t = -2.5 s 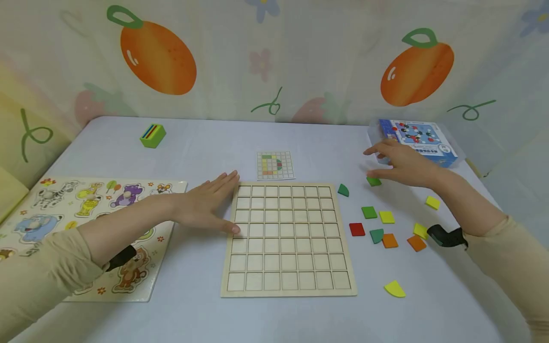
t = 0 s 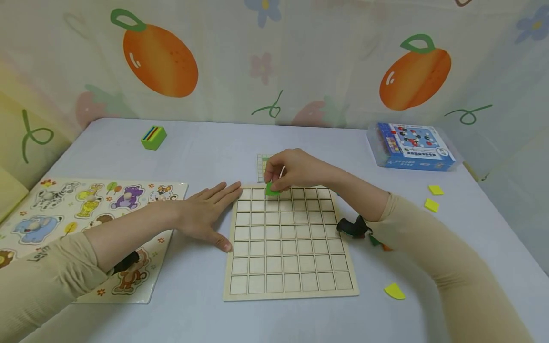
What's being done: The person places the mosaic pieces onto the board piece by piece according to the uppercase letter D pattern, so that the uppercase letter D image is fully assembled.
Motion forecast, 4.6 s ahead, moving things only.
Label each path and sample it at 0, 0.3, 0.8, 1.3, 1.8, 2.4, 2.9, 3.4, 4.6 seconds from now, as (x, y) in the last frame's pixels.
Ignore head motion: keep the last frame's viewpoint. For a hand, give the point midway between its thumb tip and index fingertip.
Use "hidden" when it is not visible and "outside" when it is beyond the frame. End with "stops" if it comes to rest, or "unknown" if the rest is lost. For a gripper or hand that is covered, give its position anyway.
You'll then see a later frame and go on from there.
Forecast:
light green square tile: (272, 191) (262, 196) (258, 202) stops
right hand: (266, 187) (255, 192) (251, 198) (252, 202) (255, 194) (310, 175) (350, 193) (362, 212) (360, 209)

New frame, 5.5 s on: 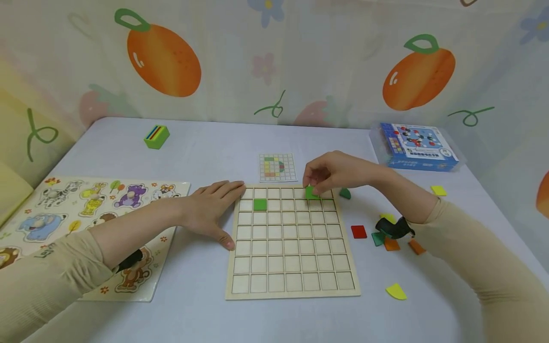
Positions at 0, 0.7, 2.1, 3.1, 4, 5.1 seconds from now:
light green square tile: (312, 193) (278, 194) (274, 205) stops
right hand: (303, 193) (269, 191) (268, 201) (339, 168) (382, 213) (380, 212)

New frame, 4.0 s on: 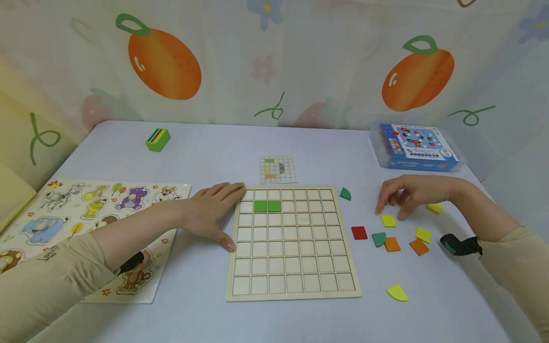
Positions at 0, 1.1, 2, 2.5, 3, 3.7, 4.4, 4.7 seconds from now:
yellow square tile: (389, 221) (387, 211) (325, 197) (296, 199) (288, 205) stops
right hand: (382, 214) (380, 213) (317, 196) (288, 197) (281, 201) (283, 204) (291, 195) (314, 186)

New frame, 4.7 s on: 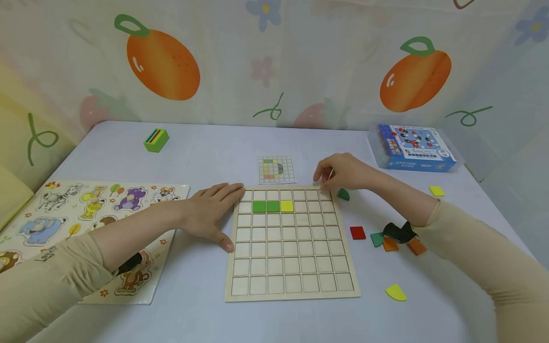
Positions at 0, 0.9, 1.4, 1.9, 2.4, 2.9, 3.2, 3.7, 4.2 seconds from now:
dark green quarter-circle tile: (343, 194) (342, 192) (342, 192) (342, 192) (337, 183) (313, 193) (302, 205) (301, 215) (301, 219)
right hand: (313, 187) (337, 193) (337, 193) (337, 192) (333, 185) (308, 192) (296, 202) (293, 213) (292, 217)

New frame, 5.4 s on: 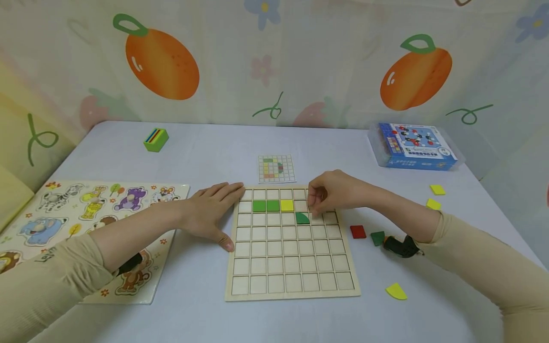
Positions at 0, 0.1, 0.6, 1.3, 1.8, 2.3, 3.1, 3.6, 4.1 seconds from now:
red square tile: (358, 232) (358, 232) (358, 232) (357, 231) (357, 229) (349, 225) (307, 222) (304, 231) (304, 232)
right hand: (308, 212) (314, 212) (343, 223) (350, 233) (351, 231) (340, 224) (301, 218) (297, 227) (297, 228)

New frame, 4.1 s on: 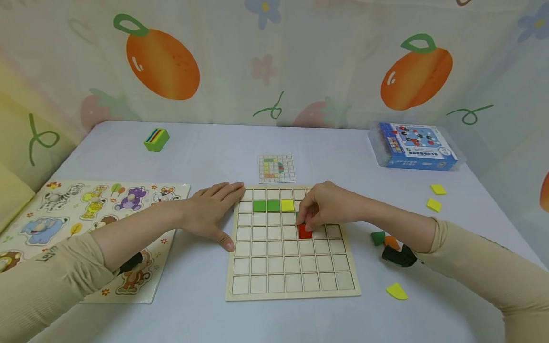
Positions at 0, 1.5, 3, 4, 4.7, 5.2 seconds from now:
dark green quarter-circle tile: (377, 237) (377, 237) (367, 234) (311, 234) (304, 246) (304, 246)
right hand: (297, 228) (365, 234) (363, 232) (307, 232) (301, 243) (301, 243)

